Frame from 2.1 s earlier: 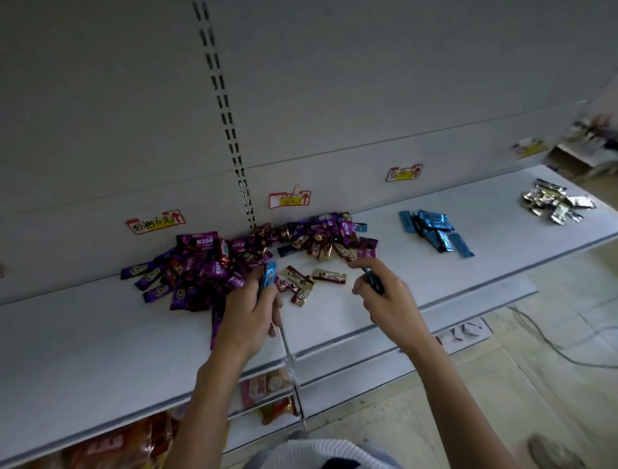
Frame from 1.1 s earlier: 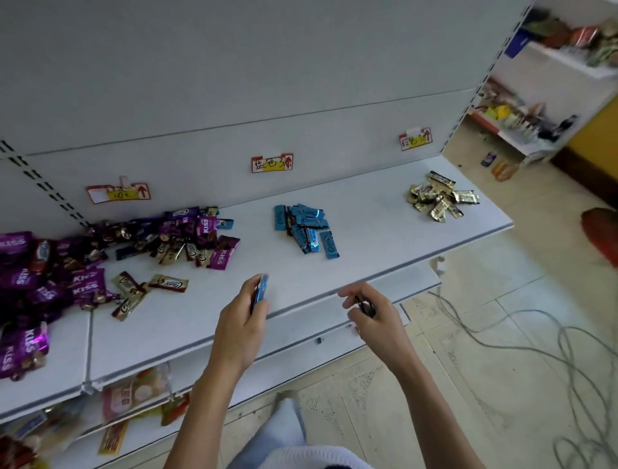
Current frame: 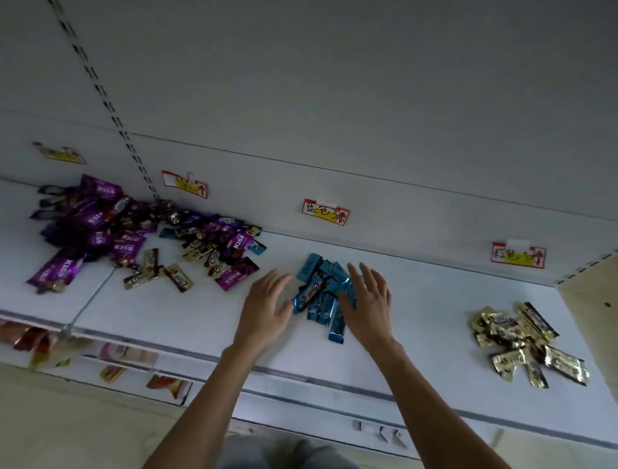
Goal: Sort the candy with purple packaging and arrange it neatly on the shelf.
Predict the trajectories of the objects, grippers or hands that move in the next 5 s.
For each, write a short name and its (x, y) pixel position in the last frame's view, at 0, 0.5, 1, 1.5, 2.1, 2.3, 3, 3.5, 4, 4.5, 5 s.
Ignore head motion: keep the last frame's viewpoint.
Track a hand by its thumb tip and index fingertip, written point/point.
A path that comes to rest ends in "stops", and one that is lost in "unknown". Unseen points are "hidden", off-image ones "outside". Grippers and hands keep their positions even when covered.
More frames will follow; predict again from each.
bunch of purple candy bars: hidden hidden hidden hidden (31, 213) (31, 213) (39, 222) (44, 205) (48, 205) (19, 202) (23, 218)
bunch of purple candy bars: hidden hidden hidden hidden hidden hidden hidden hidden hidden (77, 207) (78, 194)
left hand: (290, 296)/(288, 270) (26, 374)/(26, 343) outside outside (32, 238)/(50, 223) (27, 241)/(42, 225) (31, 228)/(44, 216) (41, 212)/(53, 200) (47, 206)/(58, 193) (16, 199)/(30, 198) (34, 227)/(27, 219)
right hand: (339, 288)/(351, 262) (172, 317)/(165, 284) outside outside (44, 231)/(52, 211) (65, 234)/(74, 217) (81, 220)/(79, 229) (85, 207)/(95, 217) (75, 203)/(84, 193) (80, 210)/(84, 201) (64, 195)/(79, 190)

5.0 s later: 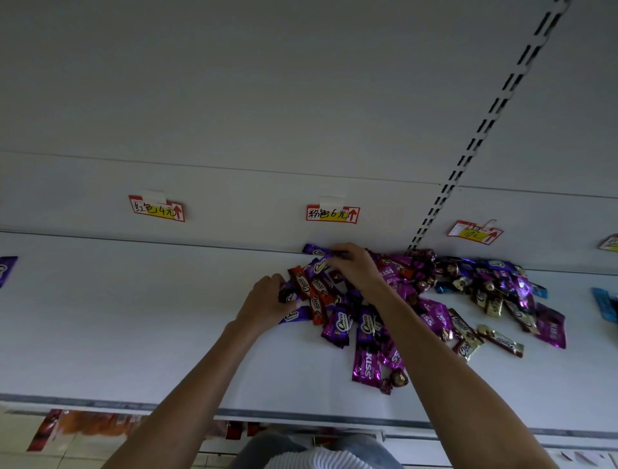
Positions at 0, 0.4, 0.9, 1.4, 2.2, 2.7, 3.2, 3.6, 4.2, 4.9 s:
bunch of purple candy bars: (287, 292) (275, 281) (276, 286) (283, 286) outside hidden outside outside outside outside
bunch of purple candy bars: (338, 256) (336, 254) (319, 265) (361, 293) outside outside outside outside outside outside
left hand: (299, 300)/(284, 292) (281, 290)/(278, 292) (279, 285)/(286, 279) (288, 283)/(296, 282) outside outside outside outside outside outside
right hand: (328, 260)/(330, 250) (329, 260)/(335, 256) (314, 272)/(321, 259) (356, 278)/(352, 279) outside outside outside outside outside outside

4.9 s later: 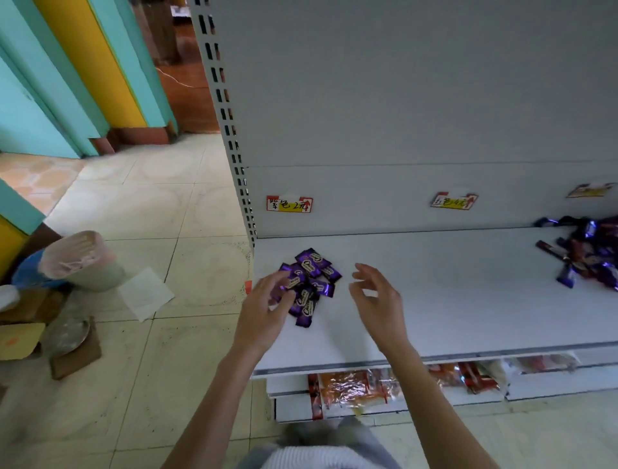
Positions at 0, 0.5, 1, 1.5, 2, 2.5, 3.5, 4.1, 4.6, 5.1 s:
left hand: (292, 288)/(292, 271) (423, 329)/(433, 319) outside outside outside outside outside outside outside outside
right hand: (352, 283)/(353, 264) (586, 408)/(593, 387) outside outside outside outside outside outside outside outside

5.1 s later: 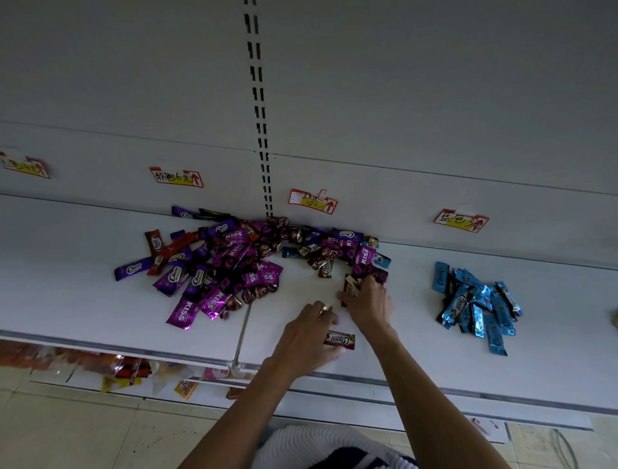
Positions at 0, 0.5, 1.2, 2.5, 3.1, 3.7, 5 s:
bunch of gold Dove bars: (324, 311) (319, 314) (311, 306) outside outside outside hidden
bunch of gold Dove bars: (351, 288) (362, 283) (441, 366) outside outside outside hidden
left hand: (343, 338)/(339, 314) (320, 310)/(320, 283) (331, 313)/(334, 290) outside outside outside outside
right hand: (339, 290)/(359, 287) (363, 284)/(360, 297) (411, 346)/(411, 348) outside outside outside outside

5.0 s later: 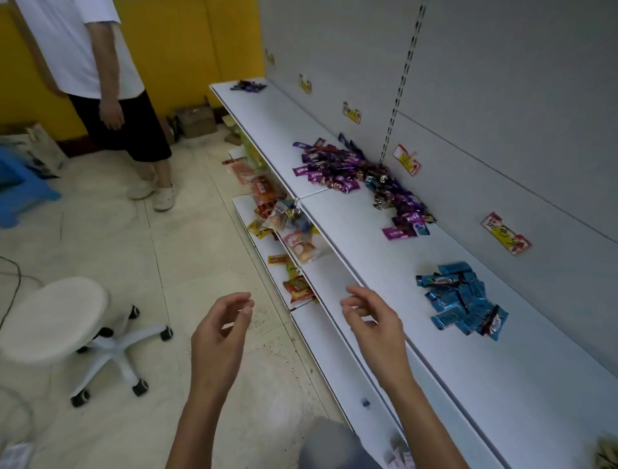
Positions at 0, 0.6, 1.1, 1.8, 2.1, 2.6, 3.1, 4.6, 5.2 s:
bunch of gold candy bars: hidden hidden (355, 165) (374, 189) (365, 188) (367, 194) (365, 180) (380, 177) (369, 157)
bunch of gold candy bars: hidden hidden hidden hidden hidden hidden (388, 209) (400, 212) (391, 216)
magenta KISS candy packet: (397, 232) (397, 232) (397, 232) (397, 232) (397, 232) (386, 233) (376, 233) (387, 243) (387, 243)
magenta KISS candy packets: hidden hidden hidden (403, 209) (403, 209) (404, 211) (365, 231) stops
left hand: (248, 306)/(254, 296) (239, 172)/(242, 164) (278, 131)/(282, 124) (344, 192)/(353, 193) (353, 199)/(366, 194) (364, 208)/(371, 198) (364, 189)/(370, 185) (379, 183)/(383, 180) (375, 165)/(366, 175)
right hand: (345, 305)/(344, 290) (292, 177)/(289, 165) (330, 149)/(333, 142) (371, 206)/(382, 197) (361, 211)/(361, 199) (395, 210)/(410, 198) (399, 207)/(404, 200) (398, 211)/(407, 212) (393, 210)/(407, 217)

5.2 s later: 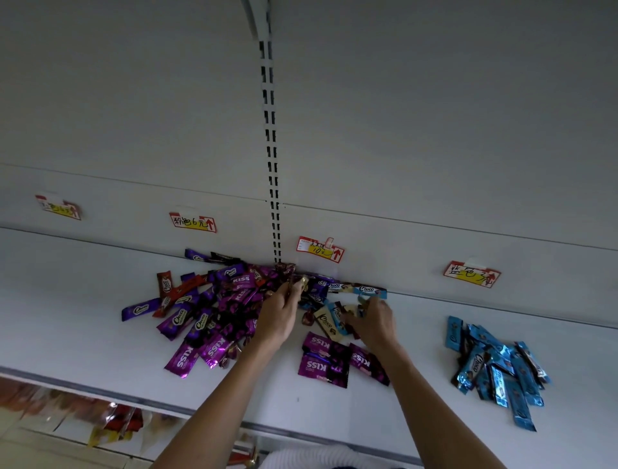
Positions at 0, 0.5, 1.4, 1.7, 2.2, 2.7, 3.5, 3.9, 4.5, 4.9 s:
bunch of gold candy bars: (298, 287) (285, 303) (265, 310) (280, 337) (435, 427) outside outside outside hidden hidden
bunch of gold candy bars: (346, 319) (332, 311) (340, 312) (383, 349) outside outside outside outside hidden hidden
left hand: (299, 283)/(300, 303) (295, 303)/(292, 313) (271, 310)/(275, 324) (290, 335)/(300, 344) (445, 433)/(452, 444) outside outside outside outside outside
right hand: (345, 312)/(362, 306) (336, 306)/(338, 303) (330, 317)/(334, 299) (368, 346)/(365, 314) outside outside outside outside outside outside

